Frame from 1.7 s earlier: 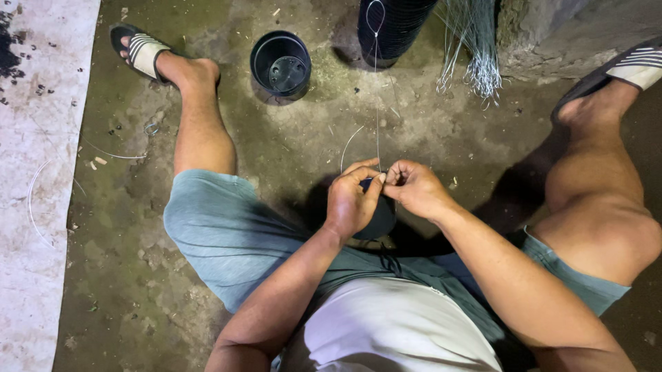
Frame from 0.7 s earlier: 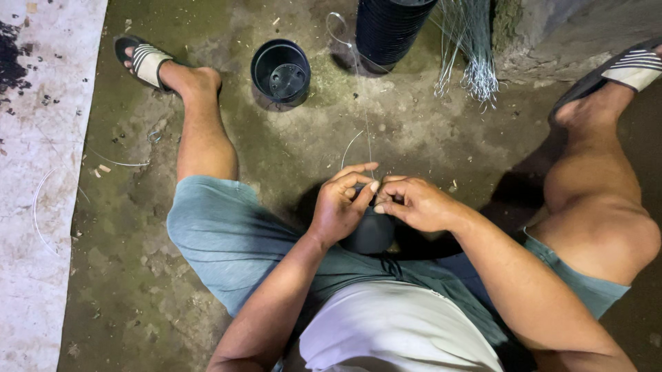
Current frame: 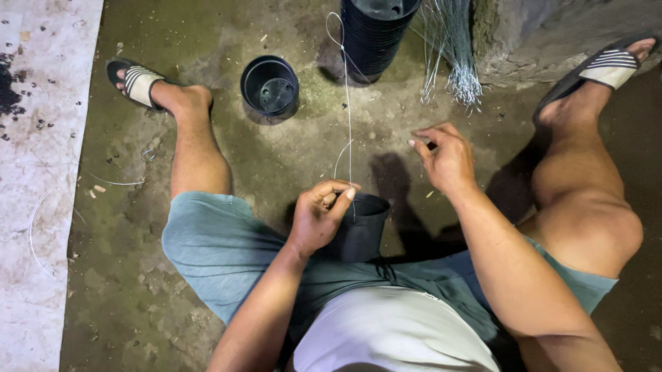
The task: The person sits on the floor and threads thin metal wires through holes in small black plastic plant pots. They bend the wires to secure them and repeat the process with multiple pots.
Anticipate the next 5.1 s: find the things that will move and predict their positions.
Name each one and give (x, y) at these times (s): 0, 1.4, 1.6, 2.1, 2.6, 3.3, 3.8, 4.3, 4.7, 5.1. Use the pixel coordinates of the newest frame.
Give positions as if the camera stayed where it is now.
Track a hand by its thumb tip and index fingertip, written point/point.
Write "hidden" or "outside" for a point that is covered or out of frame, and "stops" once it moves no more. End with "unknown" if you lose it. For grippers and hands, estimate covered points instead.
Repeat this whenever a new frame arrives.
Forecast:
small black plastic plant pot: (357, 226) (335, 224) (334, 224) (334, 223) (337, 219) (346, 208) (341, 206) (341, 211) (348, 184) (356, 173)
thin metal wire hanger with loop: (349, 112) (317, 132) (316, 132) (310, 129) (309, 126) (309, 123) (305, 117) (315, 118) (368, 91) (353, 108)
left hand: (352, 193)/(355, 192) (289, 174)/(294, 177) (288, 175)/(295, 178) (286, 177)/(293, 179) (291, 178)/(297, 179) (298, 176)/(304, 176) (293, 173)/(298, 174) (298, 171)/(303, 174) (305, 170)/(298, 159) (365, 207)/(366, 192)
right hand: (410, 142)/(416, 130) (374, 188)/(368, 180) (371, 190)/(364, 183) (367, 195)/(363, 187) (369, 189)/(366, 182) (375, 175)/(374, 170) (376, 181)/(376, 183) (376, 196)/(371, 182) (370, 204)/(379, 196) (371, 199)/(377, 190)

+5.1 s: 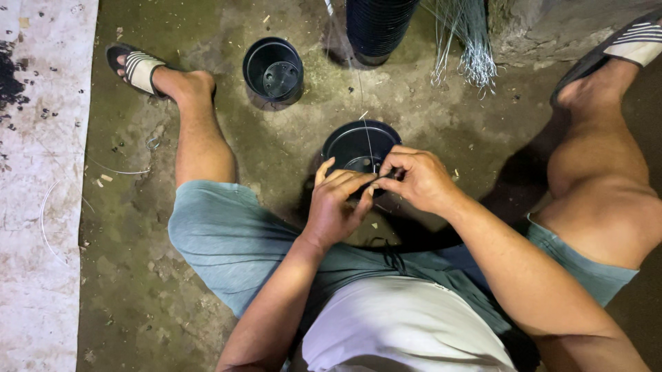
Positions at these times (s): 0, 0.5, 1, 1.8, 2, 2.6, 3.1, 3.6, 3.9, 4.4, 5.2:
small black plastic plant pot: (362, 158) (364, 169) (364, 191) (362, 203) (364, 208) (368, 218) (366, 215) (363, 195) (356, 195) (364, 171) (370, 137)
thin metal wire hanger with loop: (358, 88) (328, 95) (335, 92) (316, 108) (320, 112) (331, 106) (344, 109) (323, 138) (322, 146) (354, 138) (366, 68)
left hand: (371, 193)/(373, 177) (373, 192)/(371, 187) (369, 187)/(364, 183) (362, 178)/(364, 180) (365, 179)/(363, 178) (366, 184)/(370, 180) (367, 189)/(364, 182) (295, 125)/(296, 107) (293, 129)/(300, 129) (347, 129)/(348, 126) (352, 82)/(330, 22)
right hand: (377, 185)/(384, 176) (380, 192)/(385, 181) (376, 184)/(374, 180) (374, 190)/(375, 189) (370, 194)/(375, 194) (380, 203)/(382, 194) (380, 198)/(384, 192) (379, 206)/(378, 198) (379, 203)/(378, 198) (378, 203)/(376, 189) (399, 175)/(388, 163)

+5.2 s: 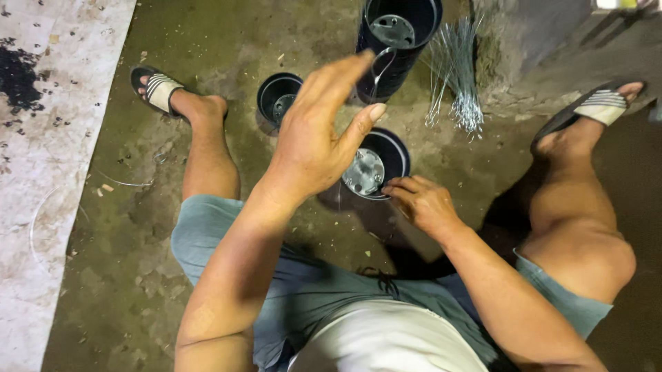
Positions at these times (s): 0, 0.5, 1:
small black plastic plant pot: (372, 164) outside outside
left hand: (375, 109)/(363, 60) (338, 170)/(320, 141) (343, 183)/(329, 163)
right hand: (397, 202)/(387, 190) (444, 44)/(447, 32) (403, 35)/(409, 15)

